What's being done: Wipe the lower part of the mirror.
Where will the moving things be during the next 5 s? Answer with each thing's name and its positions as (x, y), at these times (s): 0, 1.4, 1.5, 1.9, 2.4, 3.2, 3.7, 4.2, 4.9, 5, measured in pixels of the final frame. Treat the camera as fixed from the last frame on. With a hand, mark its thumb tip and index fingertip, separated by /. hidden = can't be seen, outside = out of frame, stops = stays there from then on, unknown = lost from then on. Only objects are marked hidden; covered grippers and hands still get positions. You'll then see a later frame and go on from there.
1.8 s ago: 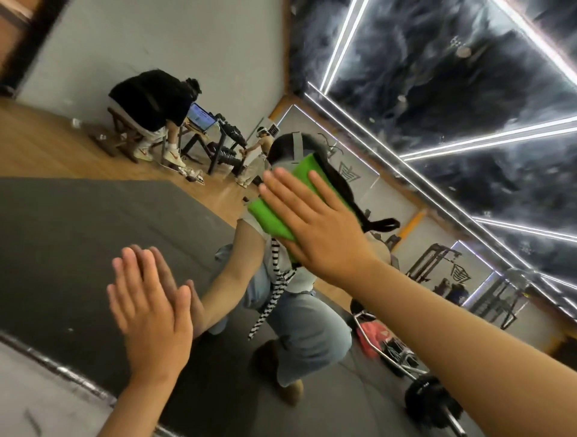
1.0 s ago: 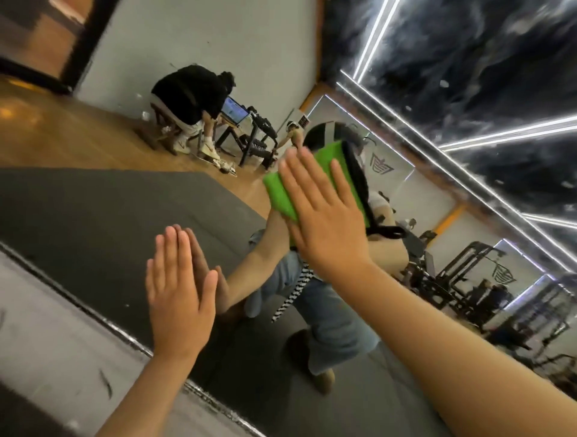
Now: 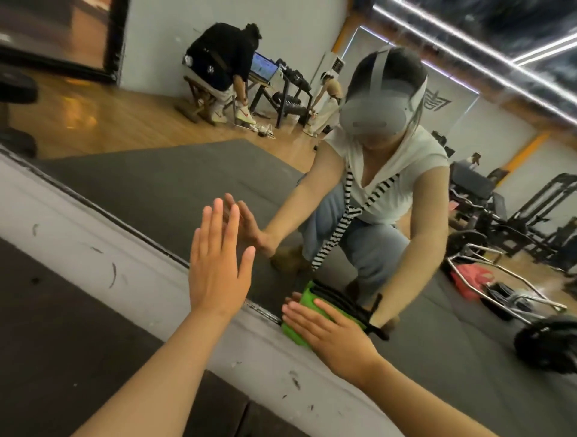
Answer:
green cleaning cloth with black trim: (323, 314) (269, 280) (267, 265) (283, 250) (339, 117) (362, 77) (388, 4) outside (268, 121) (279, 83)
left hand: (247, 243)/(228, 205) (207, 209)/(166, 195) (208, 210)/(166, 196) (206, 213)/(165, 195) (208, 217)/(164, 192) (214, 200)/(164, 191) (215, 201)/(163, 192) (215, 199)/(163, 191) (206, 199)/(164, 192) (201, 201)/(160, 193)
right hand: (313, 335)/(290, 306) (263, 304)/(238, 287) (262, 279)/(238, 260) (282, 267)/(250, 247) (321, 137)/(302, 99) (338, 97)/(323, 55) (344, 22)/outside (312, 11)/outside (255, 134)/(235, 118) (264, 101)/(248, 78)

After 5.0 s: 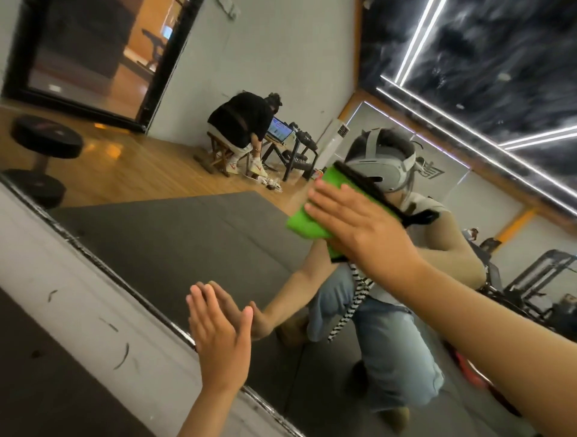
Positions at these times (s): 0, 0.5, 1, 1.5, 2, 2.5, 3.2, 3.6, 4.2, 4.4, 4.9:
green cleaning cloth with black trim: (341, 209) (326, 229) (276, 307) (254, 316) (230, 297) (198, 318) (240, 161) (306, 74) (312, 120) (302, 83) (319, 84)
left hand: (246, 306)/(199, 285) (231, 300)/(200, 283) (206, 304)/(188, 270) (190, 308)/(184, 272) (175, 242)/(150, 196) (187, 218)/(156, 170) (168, 181)/(148, 140) (173, 175)/(154, 147) (176, 182)/(156, 162) (176, 184)/(155, 162) (210, 168)/(198, 125)
right hand: (325, 222)/(311, 199) (319, 240)/(302, 207) (272, 325)/(252, 299) (250, 334)/(227, 305) (228, 313)/(205, 290) (218, 363)/(191, 342) (232, 181)/(210, 153) (291, 91)/(276, 55) (303, 137)/(281, 120) (293, 108)/(277, 92) (300, 103)/(292, 89)

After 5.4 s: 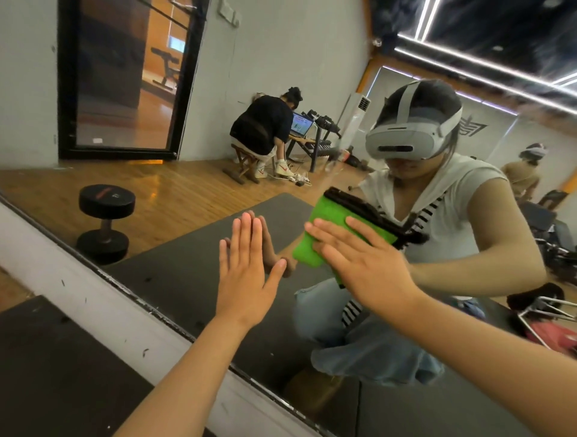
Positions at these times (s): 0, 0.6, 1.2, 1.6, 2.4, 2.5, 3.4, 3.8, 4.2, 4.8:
green cleaning cloth with black trim: (347, 232) (359, 158) (335, 98) (371, 43) (302, 128) (308, 136) (271, 157) (246, 164) (220, 285) (211, 321)
left hand: (280, 259)/(250, 218) (281, 261)/(251, 218) (255, 220)/(215, 188) (245, 222)/(219, 185) (230, 213)/(218, 181) (223, 202)/(213, 171) (220, 162)/(211, 111) (192, 157)/(199, 114) stops
right hand: (336, 253)/(320, 241) (326, 190)/(319, 146) (304, 133)/(294, 84) (335, 66)/(333, 16) (288, 149)/(277, 100) (287, 158)/(286, 113) (248, 167)/(253, 128) (235, 175)/(232, 135) (231, 293)/(198, 262) (229, 333)/(192, 296)

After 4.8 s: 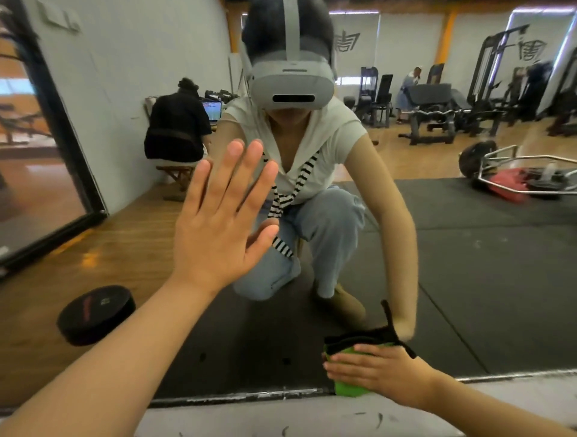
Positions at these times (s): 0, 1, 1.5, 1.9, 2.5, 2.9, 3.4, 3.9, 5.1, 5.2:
green cleaning cloth with black trim: (359, 360) (361, 199) (366, 10) (255, 0) outside outside outside outside (149, 258) (205, 321)
left hand: (274, 212)/(266, 154) (272, 215)/(269, 154) (226, 164)/(202, 82) (149, 91)/outside (99, 79)/outside (30, 77)/outside (42, 95)/outside outside (102, 321)/(58, 280) (110, 347)/(76, 305)
right hand: (376, 357)/(329, 352) (342, 221)/(309, 195) (330, 29)/outside (216, 26)/outside outside outside outside outside (151, 285)/(101, 262) (211, 335)/(165, 323)

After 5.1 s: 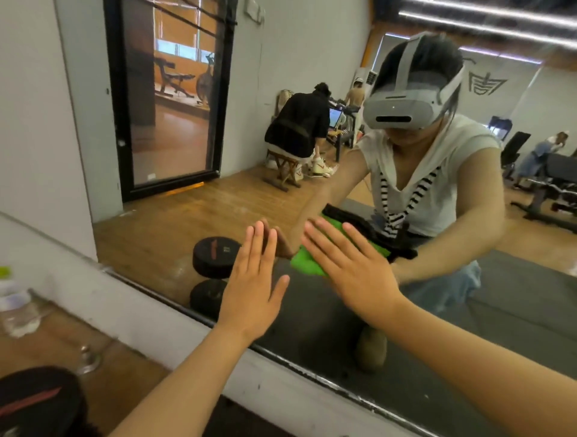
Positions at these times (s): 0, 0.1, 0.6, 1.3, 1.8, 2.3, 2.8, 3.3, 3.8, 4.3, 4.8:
green cleaning cloth with black trim: (341, 241) (348, 310) (349, 354) (350, 363) (293, 329) (266, 298) (262, 323) (254, 317) (253, 230) (246, 222) (254, 228)
left hand: (288, 273)/(270, 229) (281, 295)/(267, 251) (285, 313)/(264, 271) (293, 307)/(261, 271) (271, 275)/(251, 238) (247, 206)/(212, 178) (245, 213)/(215, 184) (220, 207)/(208, 170) (188, 177)/(187, 141) (205, 175)/(194, 131) (205, 174)/(193, 130)
right hand: (330, 263)/(308, 230) (347, 324)/(316, 295) (358, 364)/(319, 342) (358, 373)/(322, 351) (298, 343)/(264, 329) (272, 312)/(250, 288) (270, 336)/(236, 320) (257, 326)/(228, 309) (252, 242)/(225, 215) (240, 225)/(216, 210) (248, 234)/(225, 216)

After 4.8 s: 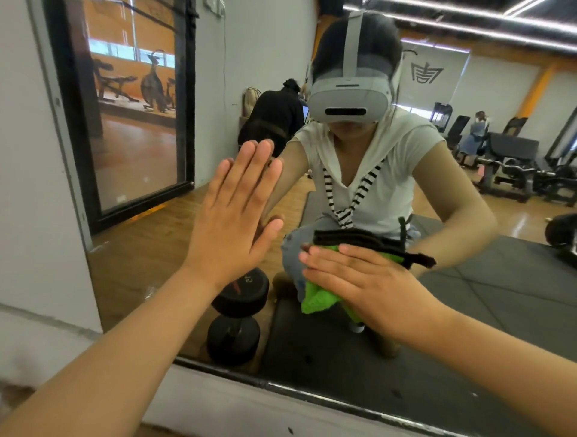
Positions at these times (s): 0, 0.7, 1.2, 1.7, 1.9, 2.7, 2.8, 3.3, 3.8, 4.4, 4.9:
green cleaning cloth with black trim: (352, 272) (378, 33) outside outside outside outside outside outside (133, 181) (210, 191) (259, 265)
left hand: (280, 209)/(267, 153) (263, 100)/(230, 3) (259, 111)/(228, 23) (158, 73)/outside (156, 95)/(95, 3) (128, 120)/(34, 62) (124, 113)/(34, 59) (128, 211)/(86, 176) (112, 257)/(76, 212) (129, 254)/(80, 212) (148, 265)/(89, 226)
right hand: (345, 280)/(305, 260) (341, 65)/outside outside (247, 32)/outside outside outside outside (50, 19)/outside (134, 210)/(80, 167) (214, 207)/(165, 172) (253, 283)/(219, 254)

